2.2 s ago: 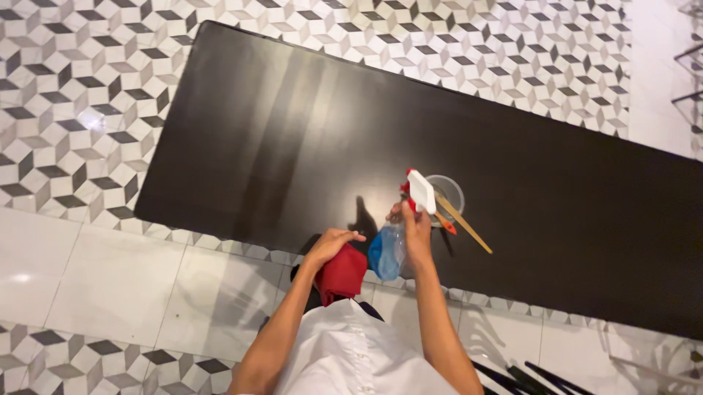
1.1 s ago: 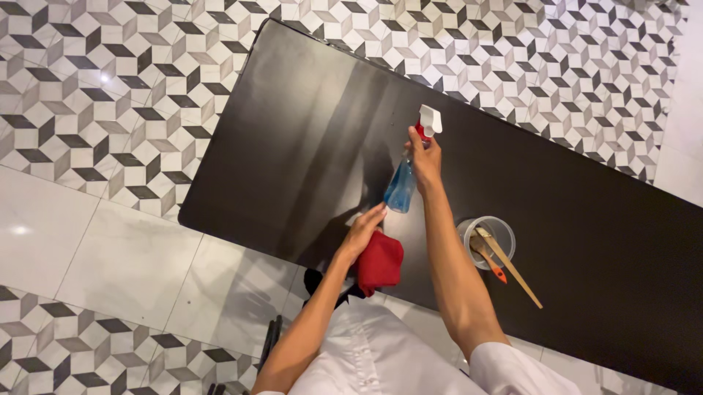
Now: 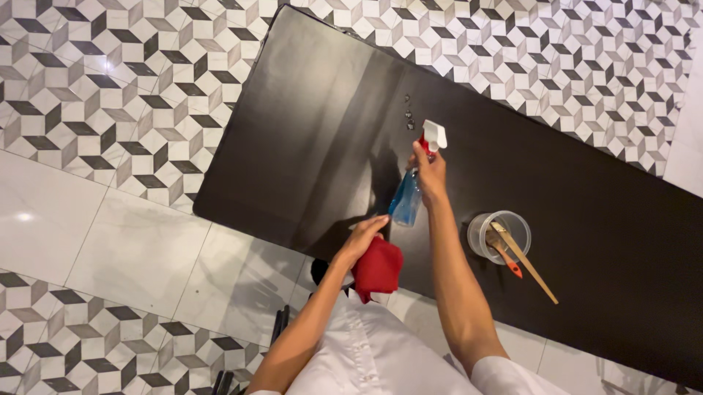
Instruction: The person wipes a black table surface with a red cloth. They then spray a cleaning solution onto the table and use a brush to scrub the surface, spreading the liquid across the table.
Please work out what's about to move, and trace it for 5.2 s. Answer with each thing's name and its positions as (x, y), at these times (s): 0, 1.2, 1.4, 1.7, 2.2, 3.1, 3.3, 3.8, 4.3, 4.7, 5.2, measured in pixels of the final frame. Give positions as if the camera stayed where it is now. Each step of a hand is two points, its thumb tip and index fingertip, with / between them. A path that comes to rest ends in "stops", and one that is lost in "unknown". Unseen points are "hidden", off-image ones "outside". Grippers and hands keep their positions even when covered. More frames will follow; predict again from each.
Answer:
spray bottle with blue liquid: (413, 183) (373, 281) (373, 302) (379, 330) (385, 350) (392, 332) (394, 326) (393, 301) (450, 304) (523, 334) (586, 340)
red cloth: (378, 268) (341, 347) (343, 367) outside outside outside outside (358, 368) (366, 340) (379, 332) (416, 321)
left hand: (386, 220)/(390, 219) (347, 296)/(355, 305) (348, 317)/(358, 329) (357, 344)/(367, 357) (366, 367)/(378, 379) (370, 354)/(382, 362) (372, 347)/(384, 359) (364, 318)/(375, 332) (389, 295)/(395, 307) (407, 291)/(411, 304) (443, 279)/(446, 292)
right hand: (415, 143)/(414, 151) (366, 243)/(366, 242) (363, 264)/(364, 264) (367, 293)/(368, 290) (367, 319)/(368, 312) (377, 299)/(376, 294) (377, 290)/(377, 287) (388, 265)/(386, 259) (475, 270)/(471, 265) (563, 317)/(558, 305) (631, 325)/(631, 313)

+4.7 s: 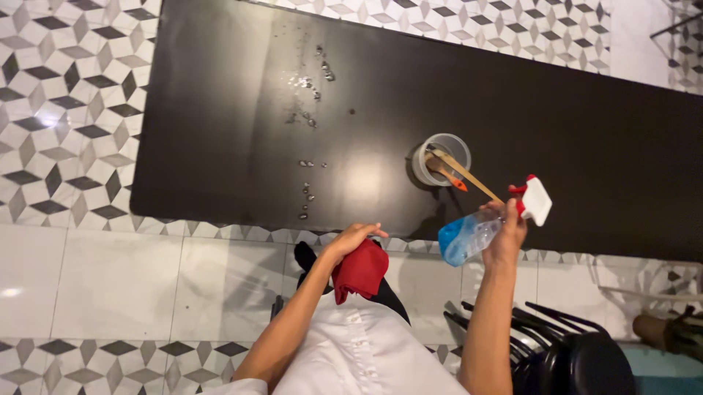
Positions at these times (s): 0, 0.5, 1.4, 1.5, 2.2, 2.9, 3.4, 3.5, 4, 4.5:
spray bottle with blue liquid: (483, 227) (537, 218) (501, 190) (498, 192) (504, 195) stops
red cloth: (360, 270) (392, 250) (417, 237) (418, 237) (397, 233) (383, 232) stops
left hand: (377, 225)/(385, 238) (407, 205)/(414, 219) (424, 197)/(420, 187) (424, 196)/(422, 185) (420, 205)/(428, 178) (412, 210)/(424, 180) stops
right hand: (514, 201)/(510, 195) (575, 192)/(575, 184) (513, 181)/(522, 173) (506, 184)/(511, 179) (450, 211)/(450, 205) (437, 184)/(438, 175) (438, 194)/(435, 174) (436, 191)/(434, 173) (439, 184)/(443, 171) (437, 183)/(438, 174)

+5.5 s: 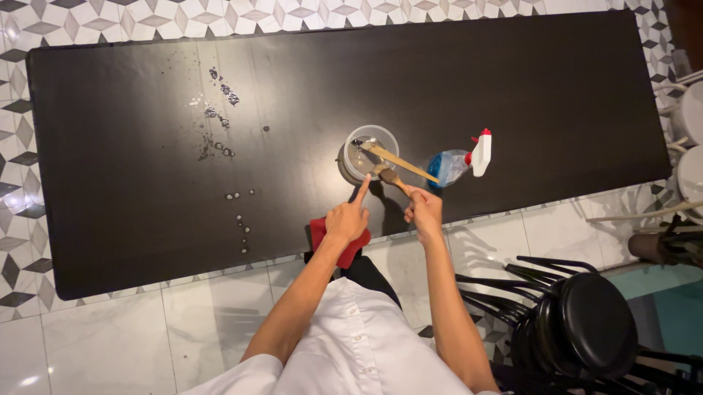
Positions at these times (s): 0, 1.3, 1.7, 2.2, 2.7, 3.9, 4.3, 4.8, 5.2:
short brush with orange-tipped handle: (395, 181) (403, 187) (406, 186) (401, 183) (403, 188) (405, 193) (407, 195) (406, 196) (401, 197)
right hand: (413, 191)/(403, 188) (421, 190)/(412, 190) (418, 190)/(412, 187) (407, 198)/(403, 182) (410, 204)/(407, 188) (420, 206)/(413, 199) (422, 209)/(415, 202) stops

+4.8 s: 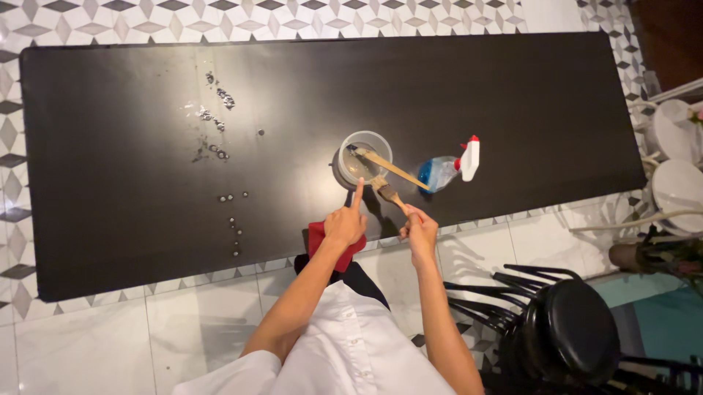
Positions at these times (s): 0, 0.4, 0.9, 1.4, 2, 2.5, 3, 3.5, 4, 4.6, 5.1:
red cloth: (338, 246) (343, 247) (318, 261) (319, 274) (322, 284) (326, 279) (329, 277) (330, 275) (341, 268) (344, 265) (336, 267)
short brush with orange-tipped handle: (392, 196) (393, 196) (343, 179) (271, 202) (241, 219) (246, 237) (246, 231) (246, 224) (247, 267) (249, 274) (250, 232)
left hand: (363, 218)/(358, 178) (361, 215)/(356, 179) (320, 223)/(315, 212) (304, 237)/(303, 234) (298, 249)/(300, 248) (301, 245)/(302, 245) (303, 247)/(306, 244) (304, 246)/(307, 242) (320, 240)/(314, 244) (313, 235)/(305, 237) (309, 237)/(313, 237)
right hand: (412, 211)/(403, 206) (413, 209)/(405, 205) (370, 187)/(361, 184) (284, 201)/(279, 196) (253, 220)/(245, 212) (259, 236)/(250, 229) (260, 229)/(251, 222) (258, 224)/(251, 217) (264, 263)/(252, 259) (264, 272)/(253, 267) (265, 230)/(257, 224)

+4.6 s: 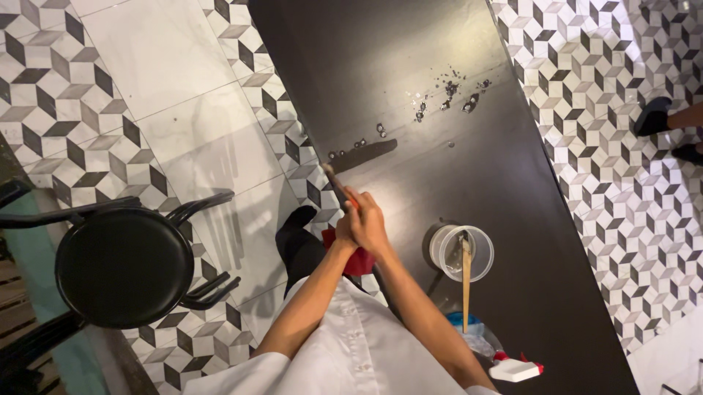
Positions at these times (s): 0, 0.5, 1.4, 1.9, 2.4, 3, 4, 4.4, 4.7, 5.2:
short brush with orange-tipped handle: (342, 188) (376, 170) (370, 175) (357, 180) (360, 172) (379, 166) (386, 162) (364, 162) (334, 179) (396, 154)
left hand: (374, 217)/(366, 207) (380, 222)/(377, 223) (373, 227)/(372, 227) (374, 229)/(371, 224) (373, 227)/(370, 223) (374, 226)/(374, 226) (374, 226)/(375, 228) (377, 230)/(374, 230) (381, 237)/(369, 224) (376, 230)/(378, 233)
right hand: (350, 204)/(348, 189) (384, 187)/(385, 174) (375, 189)/(376, 176) (364, 192)/(364, 183) (369, 189)/(367, 176) (384, 175)/(385, 166) (392, 169)/(390, 164) (373, 181)/(372, 166) (343, 194)/(344, 180) (398, 167)/(401, 157)

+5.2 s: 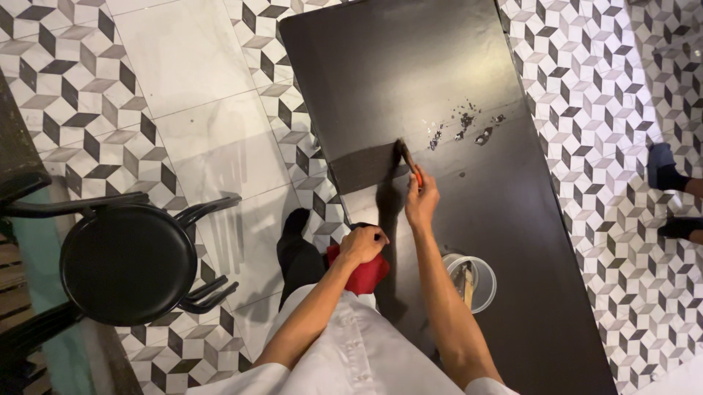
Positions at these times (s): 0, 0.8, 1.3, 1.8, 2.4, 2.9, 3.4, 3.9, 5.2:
red cloth: (362, 270) (363, 270) (363, 269) (363, 272) (360, 272) (365, 263) (366, 258) (361, 262) (369, 254)
short brush with orange-tipped handle: (411, 163) (376, 173) (371, 168) (360, 177) (402, 156) (356, 174) (423, 154) (339, 180) (397, 158)
left hand: (384, 238)/(386, 241) (384, 238)/(382, 238) (384, 238)/(378, 237) (384, 240)/(375, 243) (383, 239)/(382, 241) (384, 229)/(382, 230) (384, 224)/(382, 223) (386, 223)/(376, 216) (385, 217)/(381, 216)
right hand: (412, 176)/(416, 167) (382, 183)/(381, 175) (375, 184)/(378, 170) (366, 188)/(366, 179) (408, 168)/(410, 157) (364, 185)/(366, 175) (428, 168)/(429, 161) (349, 201)/(350, 184) (403, 174)/(405, 164)

